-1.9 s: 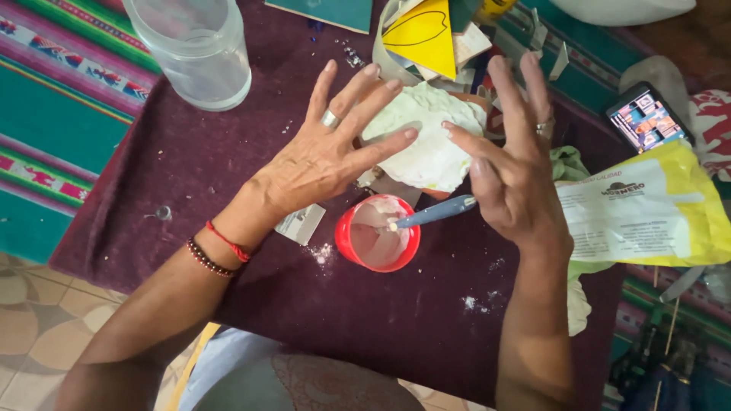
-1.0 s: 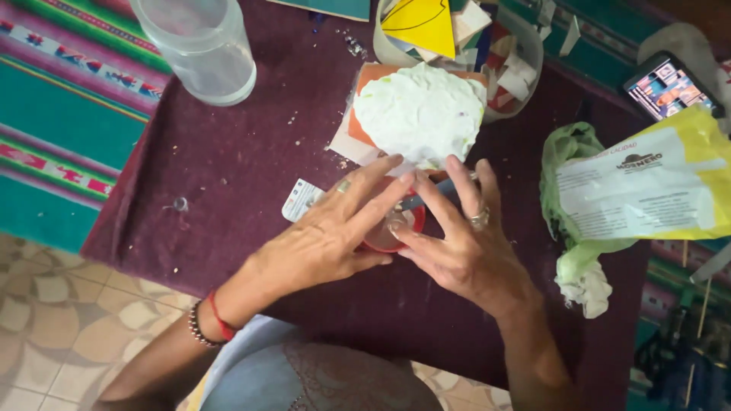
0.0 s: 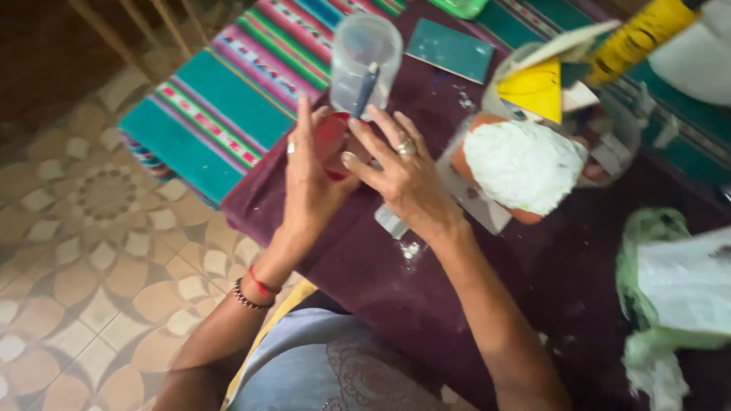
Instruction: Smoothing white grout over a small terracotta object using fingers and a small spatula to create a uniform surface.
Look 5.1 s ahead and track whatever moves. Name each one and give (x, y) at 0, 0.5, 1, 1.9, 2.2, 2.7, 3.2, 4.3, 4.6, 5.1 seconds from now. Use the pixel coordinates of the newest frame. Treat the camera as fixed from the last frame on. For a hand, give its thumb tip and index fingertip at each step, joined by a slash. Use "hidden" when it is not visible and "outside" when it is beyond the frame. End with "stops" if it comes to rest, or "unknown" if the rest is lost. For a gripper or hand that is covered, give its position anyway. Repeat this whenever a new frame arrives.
left hand: (357, 168)/(301, 97) (485, 217)/(499, 135) (495, 222)/(499, 106) (497, 229)/(491, 122) (497, 235)/(505, 137) (500, 241)/(508, 149) (500, 234)/(501, 141) (487, 217)/(455, 109) (486, 235)/(472, 125) (497, 245)/(509, 158)
right hand: (355, 161)/(342, 157) (566, 172)/(555, 149) (536, 164)/(544, 138) (511, 175)/(514, 142) (532, 178)/(552, 139) (507, 201)/(526, 153) (502, 199)/(517, 148) (465, 191)/(501, 150) (487, 189)/(495, 139) (509, 213)/(522, 173)

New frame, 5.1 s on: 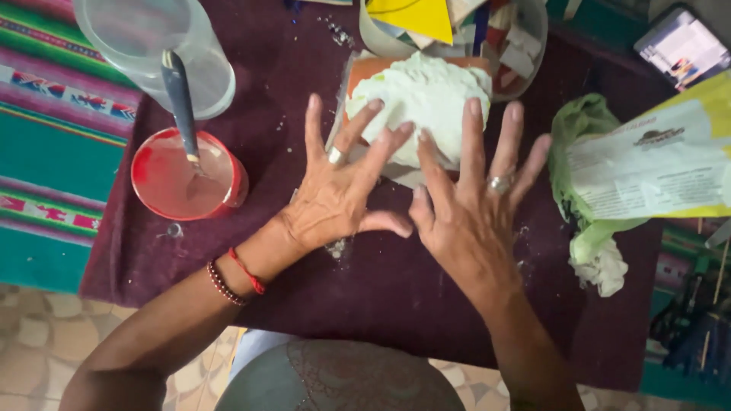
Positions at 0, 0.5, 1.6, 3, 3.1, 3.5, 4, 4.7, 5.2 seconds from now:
left hand: (418, 233)/(398, 129) (421, 240)/(390, 149) (324, 135)/(309, 91) (365, 157)/(381, 134) (365, 159)/(386, 138) (376, 166)/(409, 158) (441, 199)/(424, 124) (434, 206)/(422, 133) (434, 210)/(426, 143)
right hand: (421, 185)/(421, 138) (427, 168)/(423, 122) (393, 171)/(384, 157) (412, 210)/(435, 145) (409, 208)/(427, 144) (457, 177)/(466, 91) (439, 201)/(452, 114) (496, 176)/(484, 91) (493, 157)/(473, 60)

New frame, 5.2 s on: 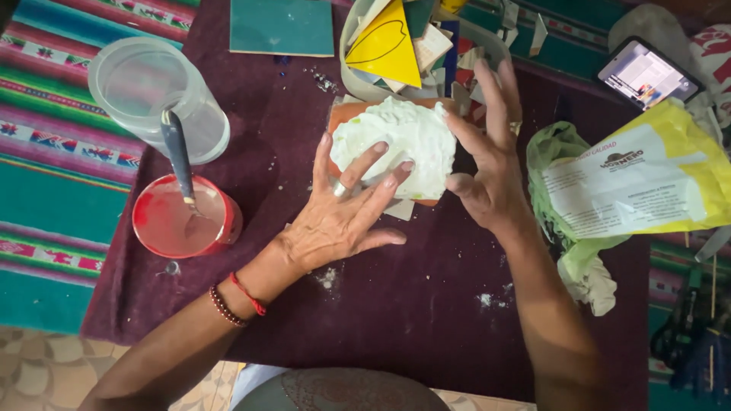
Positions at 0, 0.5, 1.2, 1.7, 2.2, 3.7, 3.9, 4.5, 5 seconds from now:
terracotta pot coated with white grout: (393, 148) (394, 151) (402, 154) (405, 159) (404, 156) (400, 158) stops
left hand: (414, 239)/(395, 179) (415, 241)/(398, 183) (460, 224)/(435, 112) (461, 235)/(428, 109) (457, 234)/(433, 127) (442, 253)/(407, 163) (444, 259)/(412, 178) (442, 262)/(416, 178) (422, 260)/(389, 172)
right hand: (454, 190)/(434, 105) (459, 198)/(456, 141) (447, 205)/(449, 118) (441, 199)/(449, 120) (446, 193)/(453, 111) (427, 222)/(455, 150) (425, 231)/(451, 159) (421, 233)/(451, 166) (397, 231)/(423, 170)

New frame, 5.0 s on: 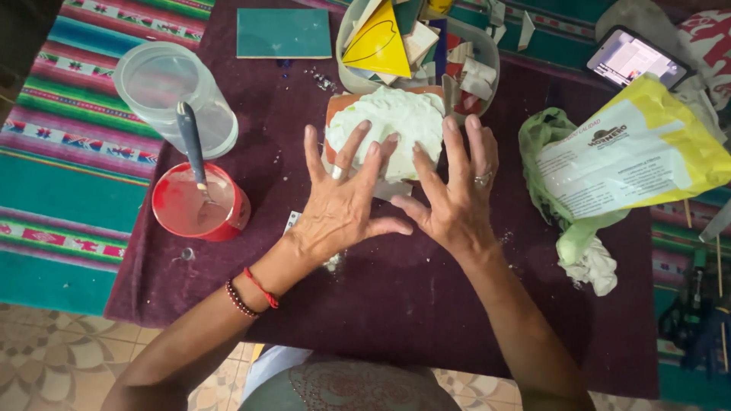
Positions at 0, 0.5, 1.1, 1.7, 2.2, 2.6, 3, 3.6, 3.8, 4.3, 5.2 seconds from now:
left hand: (416, 232)/(379, 146) (407, 241)/(357, 153) (392, 237)/(332, 158) (388, 233)/(321, 155) (391, 238)/(332, 160) (392, 239)/(344, 161) (390, 224)/(353, 149) (397, 202)/(324, 109) (391, 202)/(300, 96) (404, 253)/(357, 132) (389, 226)/(361, 140)
right hand: (390, 203)/(413, 148) (371, 207)/(383, 152) (379, 203)/(396, 162) (358, 185)/(386, 108) (376, 211)/(401, 139) (385, 211)/(407, 157) (406, 177)/(415, 152) (420, 141)/(472, 88) (418, 139)/(475, 81) (419, 183)/(490, 136) (407, 182)/(398, 153)

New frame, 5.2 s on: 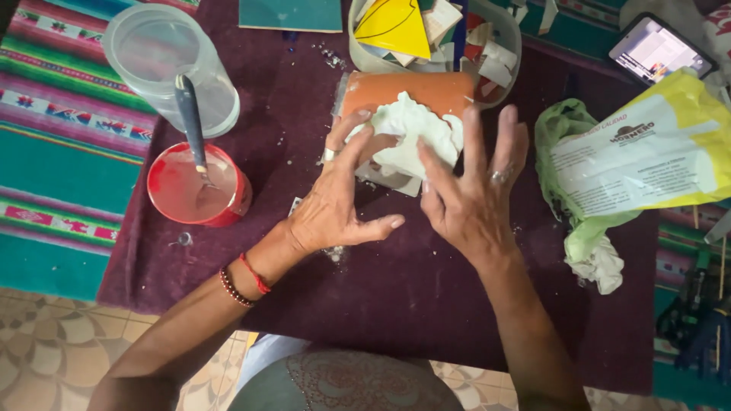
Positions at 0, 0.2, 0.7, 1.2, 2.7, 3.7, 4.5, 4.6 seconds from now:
left hand: (405, 222)/(379, 127) (404, 224)/(367, 130) (408, 227)/(387, 139) (410, 232)/(383, 137) (421, 234)/(396, 138) (425, 233)/(398, 132) (420, 235)/(386, 133) (419, 236)/(392, 139)
right hand: (424, 174)/(415, 143) (435, 170)/(434, 131) (437, 158)/(439, 121) (430, 129)/(396, 100) (459, 179)/(446, 135) (446, 211)/(458, 165) (437, 216)/(438, 177) (436, 195)/(443, 150)

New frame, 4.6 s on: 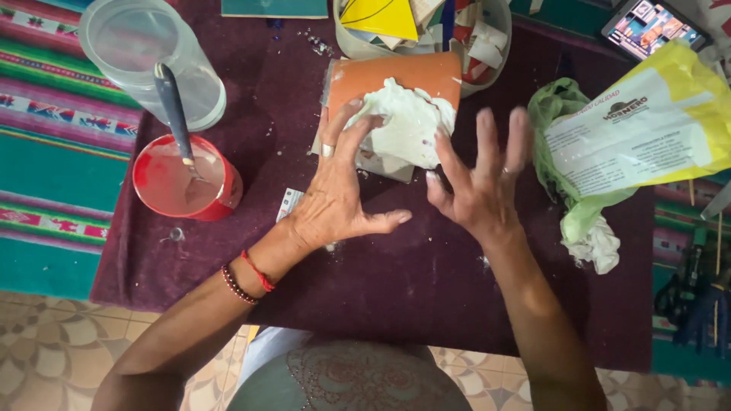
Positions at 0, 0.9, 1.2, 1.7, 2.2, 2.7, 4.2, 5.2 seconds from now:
terracotta pot coated with white grout: (396, 110) (382, 108) (370, 106) (373, 108) (379, 109) (382, 107) (393, 109) (396, 109)
left hand: (412, 220)/(380, 123) (395, 211)/(368, 142) (394, 209)/(366, 149) (395, 207)/(364, 150) (398, 205)/(361, 149) (401, 206)/(366, 148) (409, 210)/(385, 141) (411, 205)/(382, 158)
right hand: (428, 179)/(434, 133) (392, 131)/(394, 89) (380, 119)/(367, 85) (391, 118)/(368, 86) (416, 109)/(397, 80) (411, 109)/(406, 85) (454, 145)/(430, 111) (431, 171)/(479, 141)

